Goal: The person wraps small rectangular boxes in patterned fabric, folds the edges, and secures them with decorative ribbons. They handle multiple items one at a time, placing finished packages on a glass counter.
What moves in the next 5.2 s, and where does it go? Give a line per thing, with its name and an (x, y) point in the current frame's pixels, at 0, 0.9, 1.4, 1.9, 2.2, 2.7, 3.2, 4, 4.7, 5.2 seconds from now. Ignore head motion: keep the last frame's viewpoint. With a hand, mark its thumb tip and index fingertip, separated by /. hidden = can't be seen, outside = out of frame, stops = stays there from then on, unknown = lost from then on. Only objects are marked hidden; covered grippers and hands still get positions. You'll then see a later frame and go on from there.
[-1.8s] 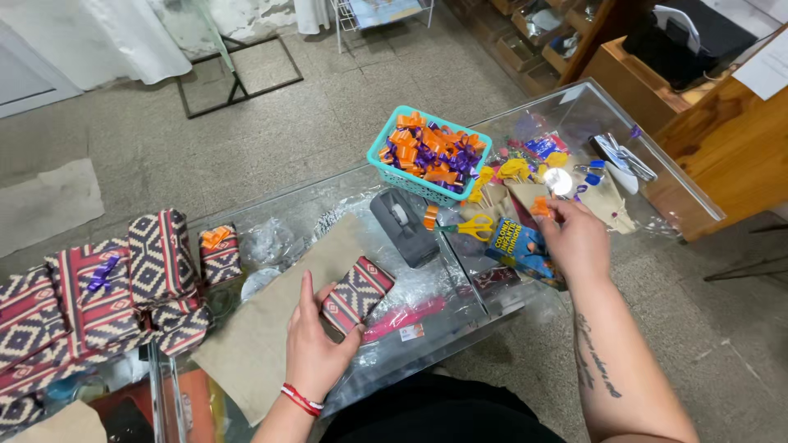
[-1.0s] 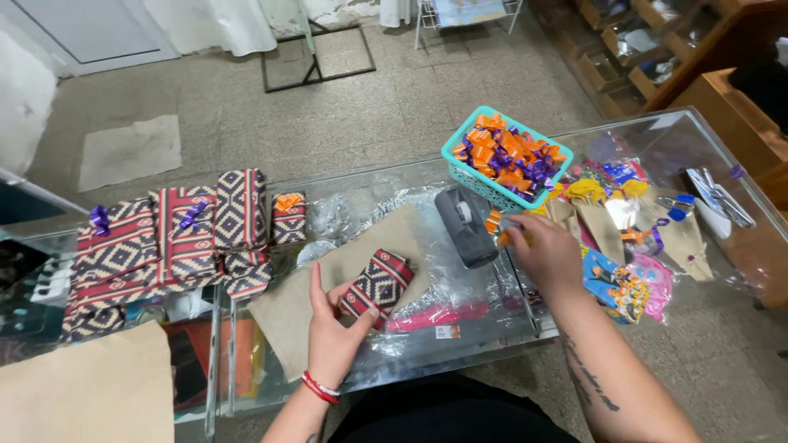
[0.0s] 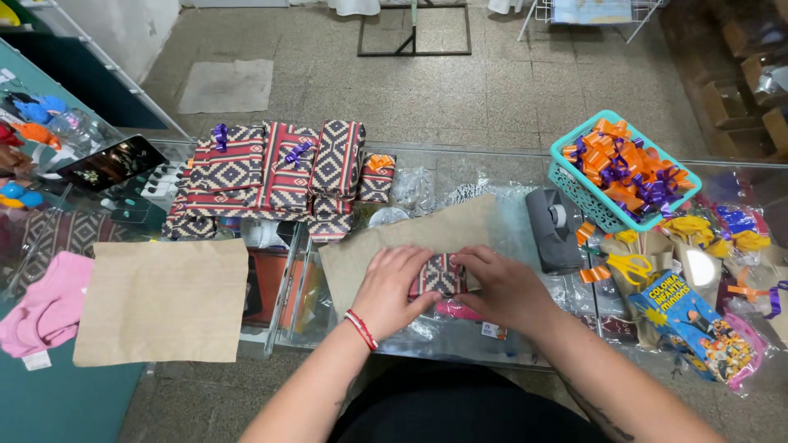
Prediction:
patterned wrapping sheet with brown backing: (438, 276) (433, 277) (441, 274) (418, 279) (408, 278) (397, 278) (397, 280) (417, 278) stops
left hand: (435, 298)/(433, 252) (433, 298)/(429, 254) (434, 298)/(429, 253) (417, 306)/(396, 235) (411, 305)/(400, 255) (410, 304)/(395, 257) (409, 304)/(394, 257) (375, 282)/(373, 278) (414, 302)/(405, 257) (413, 302)/(393, 286)
right hand: (462, 302)/(454, 263) (457, 274)/(454, 272) (485, 273)/(483, 268) (432, 294)/(422, 258) (424, 295)/(411, 268) (404, 282)/(409, 273) (413, 278)/(412, 272) (442, 289)/(441, 253) (442, 293)/(441, 266) (434, 302)/(434, 267)

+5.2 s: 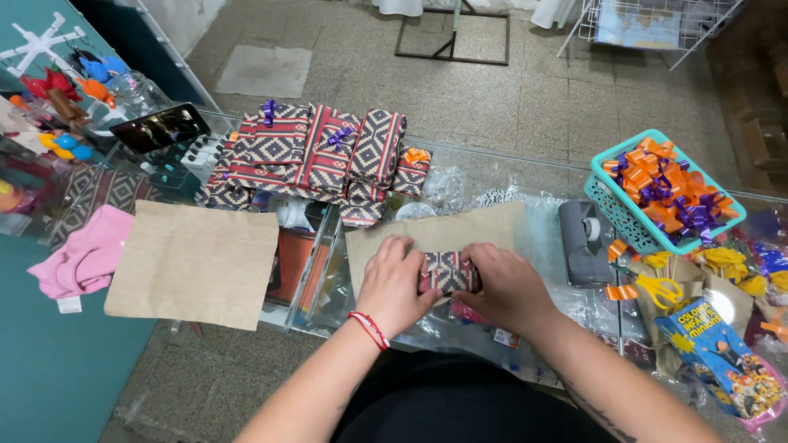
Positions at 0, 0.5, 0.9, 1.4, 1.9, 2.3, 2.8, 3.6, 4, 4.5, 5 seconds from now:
patterned wrapping sheet with brown backing: (447, 273) (449, 278) (444, 271) (453, 266) (452, 259) (451, 257) (452, 255) (448, 254) (447, 261) stops
left hand: (438, 295)/(419, 276) (430, 279)/(426, 278) (433, 298)/(432, 247) (435, 299)/(441, 253) (436, 295)/(444, 258) (436, 292)/(443, 255) (437, 294)/(441, 255) (429, 288)/(422, 274) (424, 287)/(415, 279) (416, 278)/(413, 273) (413, 302)/(418, 295)
right hand: (457, 298)/(462, 263) (450, 305)/(457, 263) (454, 295)/(455, 258) (462, 295)/(468, 277) (453, 280)/(457, 278) (451, 282)/(453, 277) (451, 286)/(454, 282) (463, 281)/(471, 273) (476, 281)/(482, 269) (477, 290)/(494, 276) (495, 292)/(496, 291)

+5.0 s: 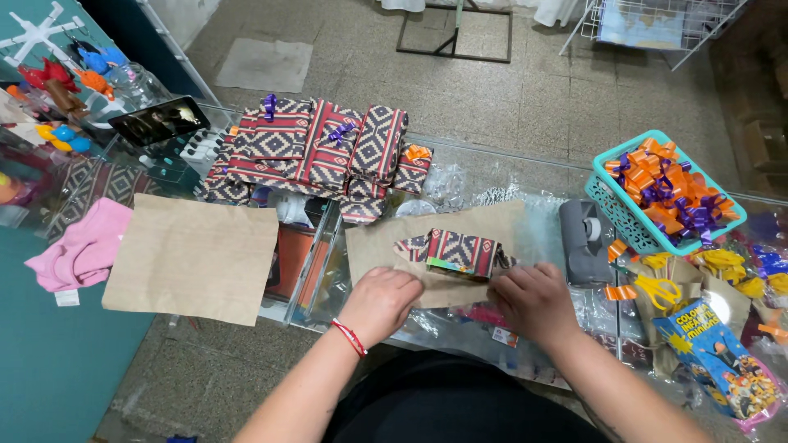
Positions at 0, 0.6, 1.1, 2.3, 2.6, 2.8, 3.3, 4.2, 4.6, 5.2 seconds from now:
patterned wrapping sheet with brown backing: (453, 262) (458, 270) (458, 279) (454, 277) (453, 273) (451, 268) (450, 267) (457, 264) (454, 268) (450, 266)
small green cartoon box: (448, 266) (448, 266) (448, 266) (521, 229) (783, 236) outside (787, 304) (747, 305) stops
left hand: (413, 299)/(418, 292) (422, 291)/(422, 267) (425, 313)/(421, 243) (425, 326)/(433, 238) (428, 324)/(435, 235) (429, 323)/(434, 237) (431, 322)/(432, 236) (467, 287)/(446, 245) (466, 284)/(437, 243) (434, 257)/(401, 233)
right hand: (496, 291)/(497, 290) (499, 298)/(496, 279) (497, 304)/(513, 274) (536, 222)/(530, 230) (763, 275)/(764, 263) outside (776, 325)/outside (463, 277)/(451, 248) (451, 272)/(462, 223) (452, 281)/(464, 223)

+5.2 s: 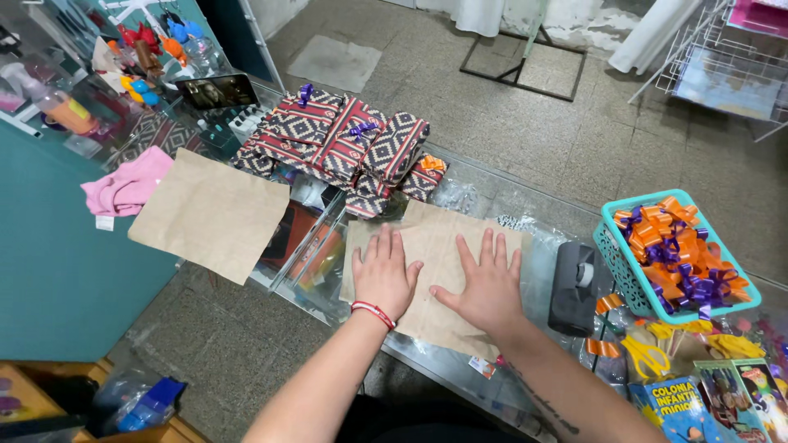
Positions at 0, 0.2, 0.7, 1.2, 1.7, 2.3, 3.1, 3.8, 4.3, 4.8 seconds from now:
patterned wrapping sheet with brown backing: (437, 277) (436, 275) (404, 278) (230, 217) (222, 220) (206, 208) (199, 213) stops
long box in patterned wrapping: (395, 148) (395, 148) (395, 148) (395, 148) (395, 148) (398, 150) (404, 177) (407, 257) (381, 257) (381, 261)
left hand: (420, 263)/(396, 234) (411, 255)/(394, 220) (356, 230)/(362, 236) (145, 216)/(152, 216) (167, 244)/(158, 245) (182, 218)/(135, 185) (321, 240)/(312, 204) (378, 274)/(382, 242) (360, 266)/(374, 251) (375, 284)/(386, 264)
right hand: (433, 291)/(459, 239) (432, 291)/(461, 241) (409, 295)/(414, 260) (258, 264)/(246, 242) (241, 245)/(240, 229) (361, 173)/(375, 143) (387, 195)/(423, 169) (419, 267)/(435, 235) (413, 269)/(410, 259) (413, 282)/(414, 277)

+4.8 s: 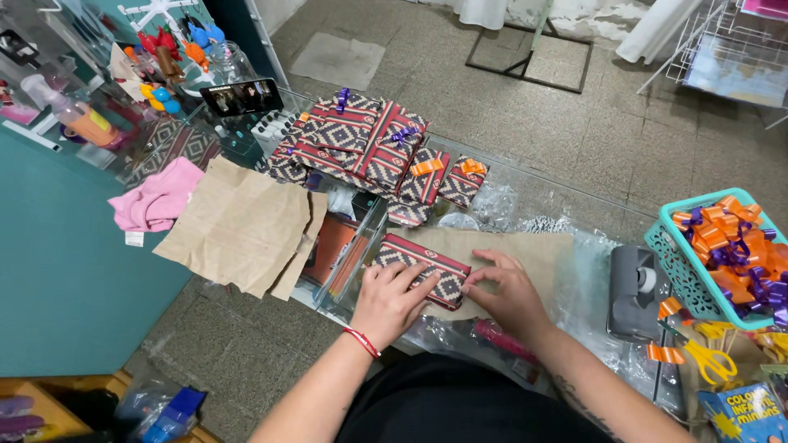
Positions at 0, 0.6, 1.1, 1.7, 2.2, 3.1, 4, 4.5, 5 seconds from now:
long box in patterned wrapping: (424, 269) (426, 268) (425, 268) (426, 269) (426, 270) (430, 273) (435, 268) (443, 272) (445, 284)
left hand: (428, 296)/(440, 276) (435, 303)/(438, 279) (435, 302)/(437, 280) (435, 308)/(437, 276) (427, 286)/(427, 290) (399, 300)/(362, 231) (397, 269)/(357, 221) (421, 281)/(415, 224) (451, 324)/(443, 233)
right hand: (465, 293)/(466, 287) (466, 294)/(468, 290) (471, 297)/(472, 293) (487, 296)/(489, 288) (472, 300)/(466, 280) (464, 309)/(460, 259) (464, 306)/(467, 247) (421, 309)/(448, 250) (432, 322)/(448, 246)

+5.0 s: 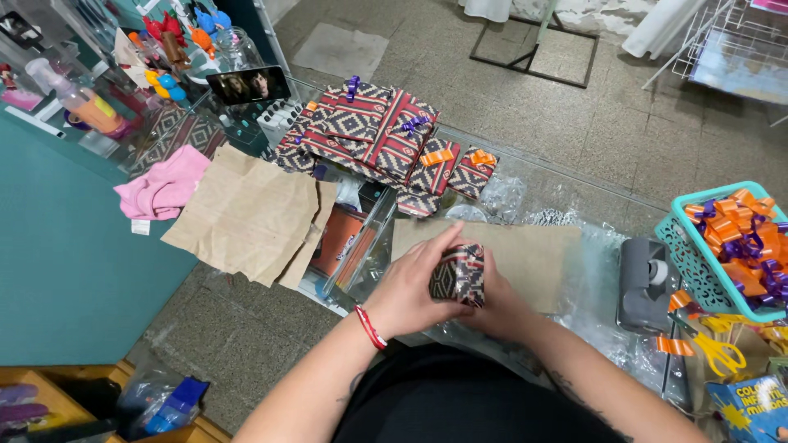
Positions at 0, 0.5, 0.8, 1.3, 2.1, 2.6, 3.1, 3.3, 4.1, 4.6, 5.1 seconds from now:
long box in patterned wrapping: (458, 274) (451, 262) (448, 261) (447, 258) (452, 258) stops
left hand: (466, 313)/(461, 222) (469, 301)/(443, 207) (471, 303)/(447, 207) (470, 298)/(445, 204) (469, 298)/(444, 206) (468, 298)/(444, 207) (472, 300)/(448, 207) stops
right hand: (444, 312)/(461, 237) (477, 257)/(461, 246) (466, 266)/(469, 256) (462, 256)/(469, 257) (473, 259)/(456, 242) (474, 254)/(474, 258) (480, 257)/(466, 244) (478, 268)/(465, 251) (469, 280)/(478, 274) (471, 271)/(482, 276) (477, 271)/(480, 270)

